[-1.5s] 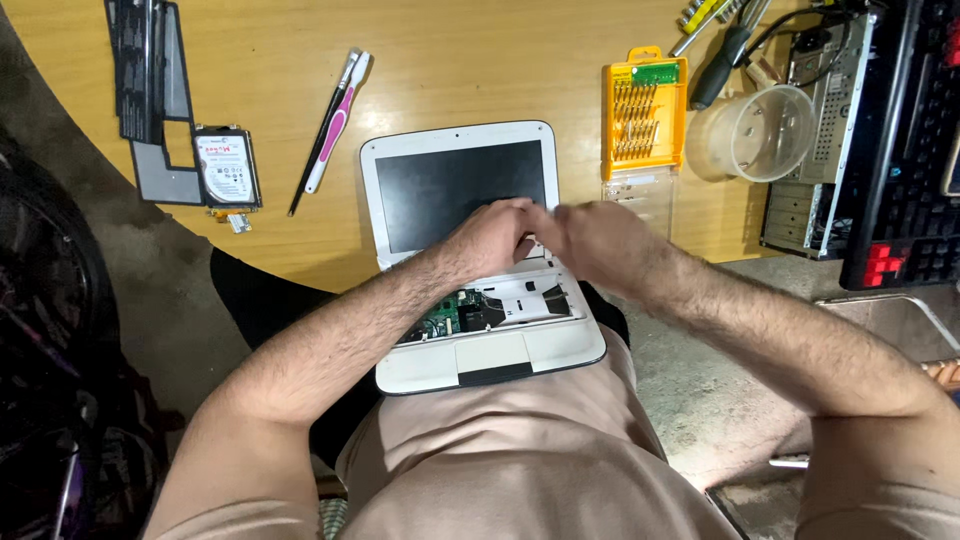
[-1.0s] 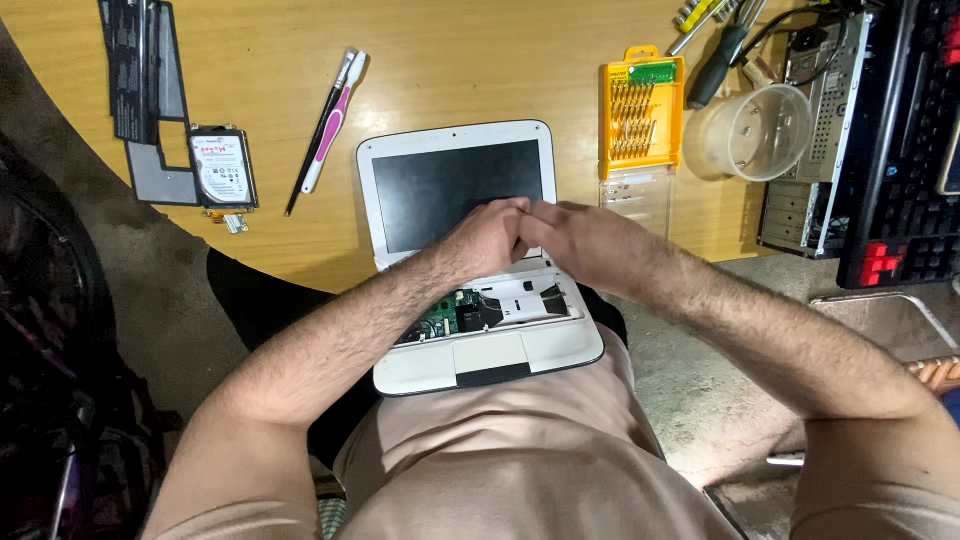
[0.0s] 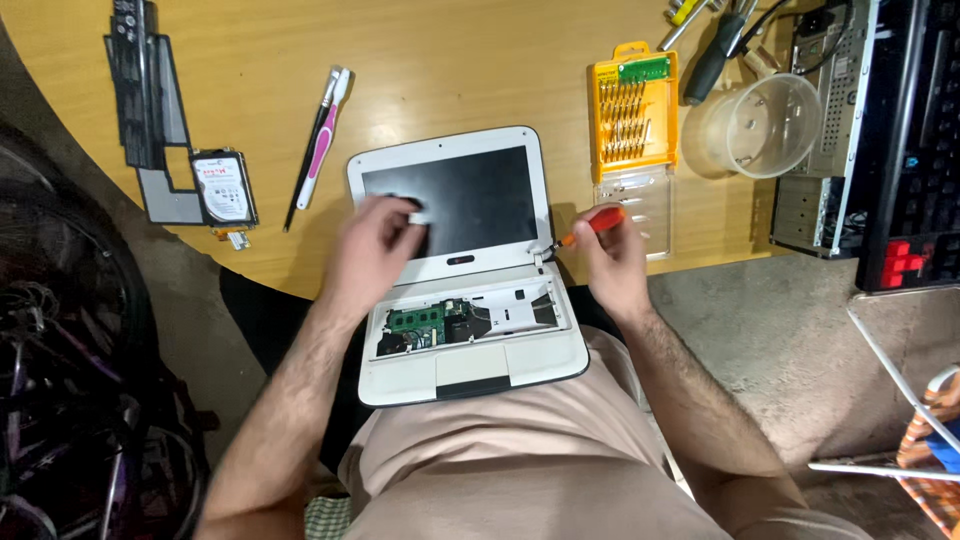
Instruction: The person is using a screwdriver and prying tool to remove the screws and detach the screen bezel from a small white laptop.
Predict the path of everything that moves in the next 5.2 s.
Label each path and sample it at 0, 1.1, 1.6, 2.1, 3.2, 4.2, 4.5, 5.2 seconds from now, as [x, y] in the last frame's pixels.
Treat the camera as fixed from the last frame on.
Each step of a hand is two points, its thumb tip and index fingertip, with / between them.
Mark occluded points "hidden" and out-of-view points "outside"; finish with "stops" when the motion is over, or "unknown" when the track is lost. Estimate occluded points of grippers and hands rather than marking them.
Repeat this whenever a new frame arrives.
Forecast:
orange-handled screwdriver: [591, 228] [456, 109] [401, 114] [407, 113] [404, 109] [388, 137] [414, 110] [381, 116]
left hand: [428, 241]/[429, 220] [363, 185]/[363, 156] [358, 181]/[358, 152] [358, 181]/[357, 152] [358, 179]/[356, 153] [359, 179]/[356, 151] [360, 181]/[354, 153] [363, 203]/[356, 188]
right hand: [578, 223]/[581, 219] [438, 124]/[451, 104] [382, 132]/[394, 104] [387, 132]/[401, 106] [383, 134]/[387, 117] [373, 151]/[383, 147] [389, 136]/[394, 114] [364, 147]/[366, 124]

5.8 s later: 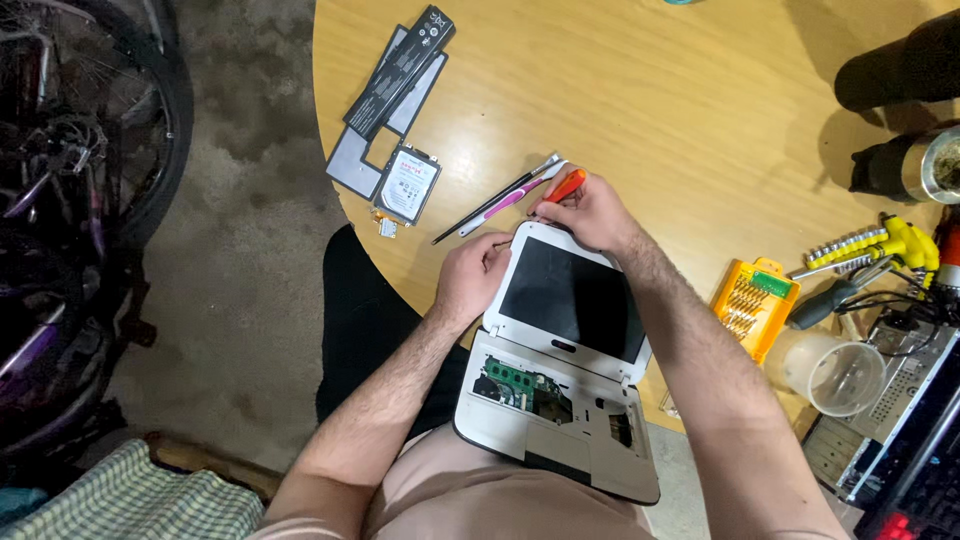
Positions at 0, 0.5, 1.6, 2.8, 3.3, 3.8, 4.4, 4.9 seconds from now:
orange-handled screwdriver: [561, 191] [559, 184] [546, 181] [550, 188] [542, 179] [620, 172] [715, 307] [722, 304]
left hand: [507, 252]/[512, 238] [508, 250]/[512, 238] [518, 265]/[513, 236] [523, 255]/[516, 227] [522, 254]/[513, 227] [524, 261]/[515, 233] [540, 233]/[529, 220] [512, 230]/[526, 219]
right hand: [536, 211]/[541, 194] [535, 206]/[538, 192] [526, 207]/[529, 199] [530, 205]/[536, 192] [520, 206]/[532, 196] [583, 187]/[592, 165] [705, 296]/[695, 279] [711, 300]/[698, 280]

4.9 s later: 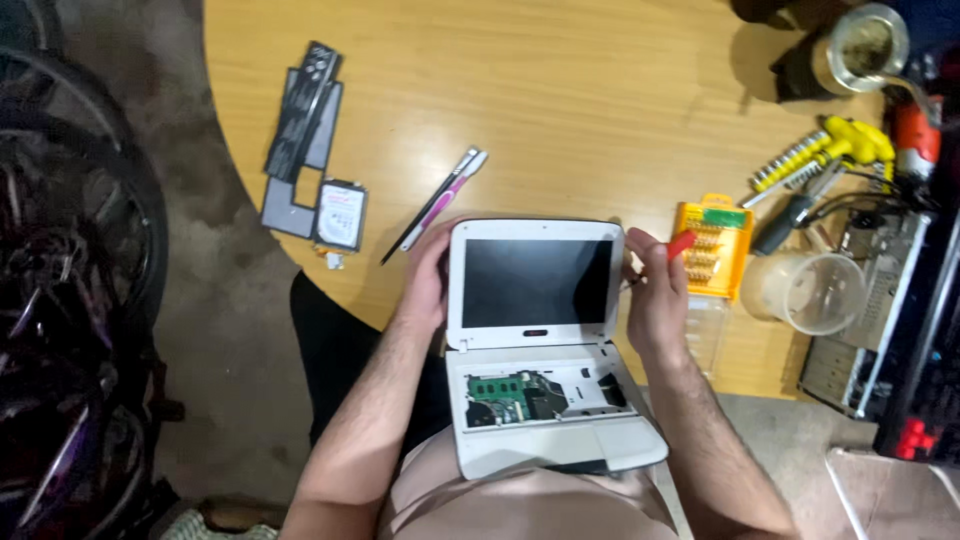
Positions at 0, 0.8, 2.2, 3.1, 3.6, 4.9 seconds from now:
small white laptop: [540, 343] [538, 343] [552, 335] [555, 327] [552, 334] [550, 344]
orange-handled screwdriver: [672, 251] [646, 261] [554, 200] [533, 185] [518, 187] [517, 173]
left hand: [448, 232]/[460, 218] [457, 232]/[469, 214] [479, 225]/[492, 211] [529, 363]/[511, 293] [516, 368]/[490, 286] [472, 226]/[486, 213]
right hand: [660, 249]/[645, 232] [635, 260]/[618, 242] [523, 205]/[557, 189] [506, 194]/[530, 177] [497, 200]/[516, 183] [495, 187]/[508, 172]

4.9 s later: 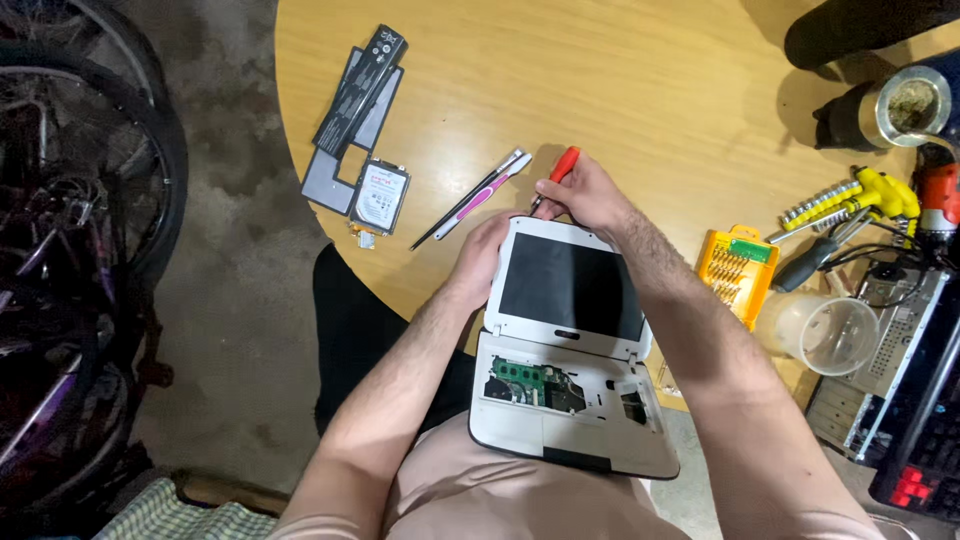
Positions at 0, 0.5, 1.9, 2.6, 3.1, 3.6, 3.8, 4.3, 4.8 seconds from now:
orange-handled screwdriver: [558, 174] [566, 174] [561, 184] [560, 185] [570, 181] [561, 182] [555, 182] [549, 187] [533, 184]
left hand: [508, 218]/[522, 209] [512, 213]/[522, 212] [516, 231]/[511, 213] [515, 230]/[514, 211] [514, 231]/[509, 211] [516, 232]/[504, 218] [517, 231]/[505, 217] [516, 232]/[506, 218] [538, 189]/[536, 162]
right hand: [535, 185]/[549, 172] [540, 190]/[555, 170] [536, 197]/[553, 179] [534, 197]/[553, 179] [544, 192]/[563, 174] [534, 196]/[552, 178] [530, 197]/[549, 176] [524, 202]/[545, 188] [521, 204]/[528, 182]

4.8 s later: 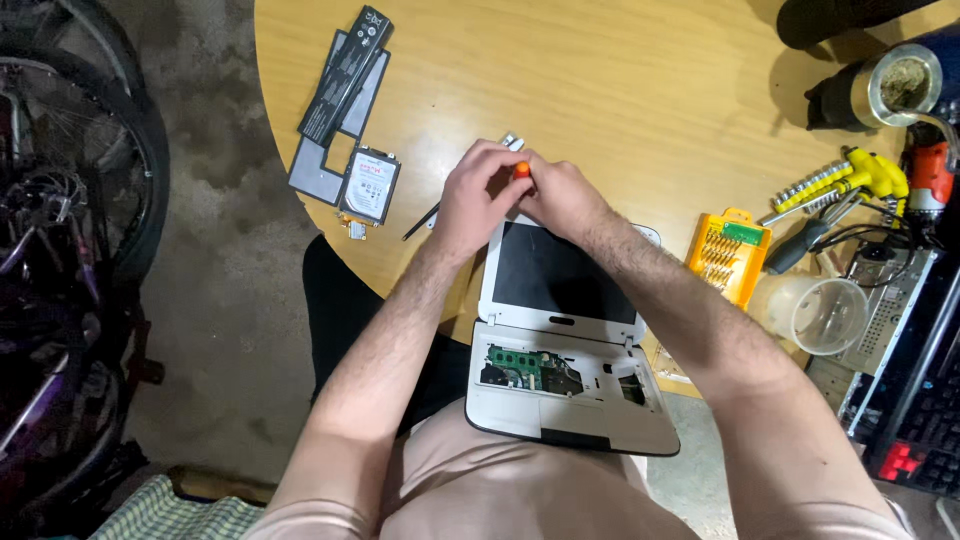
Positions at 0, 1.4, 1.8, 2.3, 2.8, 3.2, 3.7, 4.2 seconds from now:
orange-handled screwdriver: [522, 174] [525, 188] [529, 174] [538, 177] [532, 154] [531, 156] [539, 159] [539, 161]
left hand: [527, 180]/[525, 152] [518, 215]/[509, 197] [499, 228]/[493, 205] [498, 227]/[500, 205] [501, 231]/[496, 202] [510, 228]/[512, 203] [503, 229]/[510, 208] [509, 230]/[518, 204]
right hand: [511, 195]/[518, 172] [500, 150]/[507, 158] [520, 139]/[534, 134] [530, 159]/[548, 140] [516, 146]/[522, 133] [518, 141]/[518, 137] [518, 166]/[532, 140] [519, 160]/[529, 140]

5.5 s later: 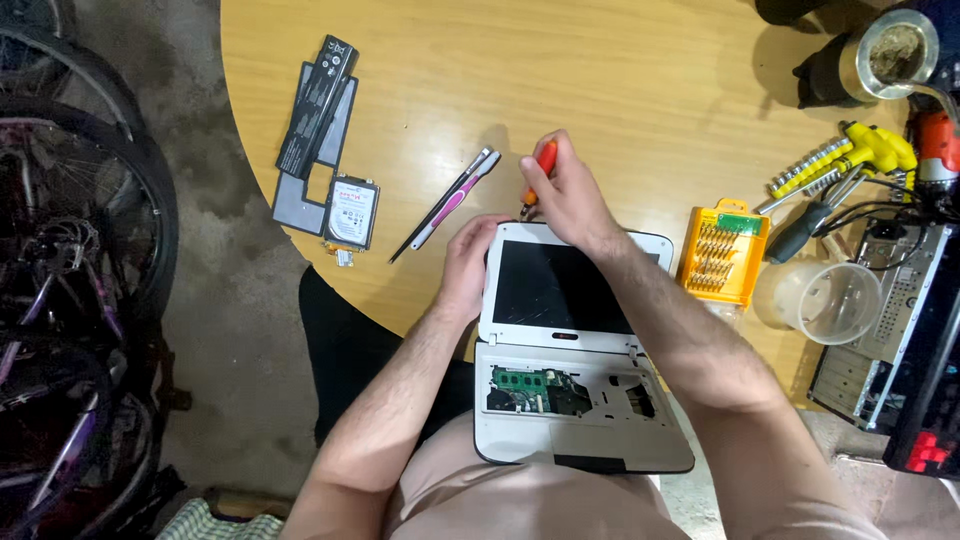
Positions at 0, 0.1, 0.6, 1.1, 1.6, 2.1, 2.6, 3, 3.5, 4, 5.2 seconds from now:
small white laptop: [571, 345] [572, 346] [572, 351] [575, 354] [576, 355] [578, 352] [578, 355] [587, 336] [582, 322] [582, 326] [586, 329]
orange-handled screwdriver: [540, 174] [544, 176] [536, 176] [538, 184] [535, 187] [545, 177] [550, 181] [599, 206] [582, 276] [595, 313] [600, 276]
left hand: [495, 224]/[509, 215] [496, 224]/[510, 221] [501, 226]/[523, 229] [502, 231]/[523, 233] [503, 236]/[513, 233] [520, 250]/[521, 232] [522, 253]/[521, 233] [539, 257]/[523, 246] [529, 270]/[530, 252] [519, 268]/[520, 262] [528, 290]/[534, 284]
right hand: [526, 158]/[531, 158] [529, 162]/[538, 163] [520, 168]/[525, 161] [520, 178]/[528, 179] [516, 179]/[526, 182] [531, 170]/[538, 164] [534, 180]/[537, 167] [574, 204]/[590, 195] [533, 265]/[558, 250] [550, 297]/[584, 302] [560, 274]/[560, 277]

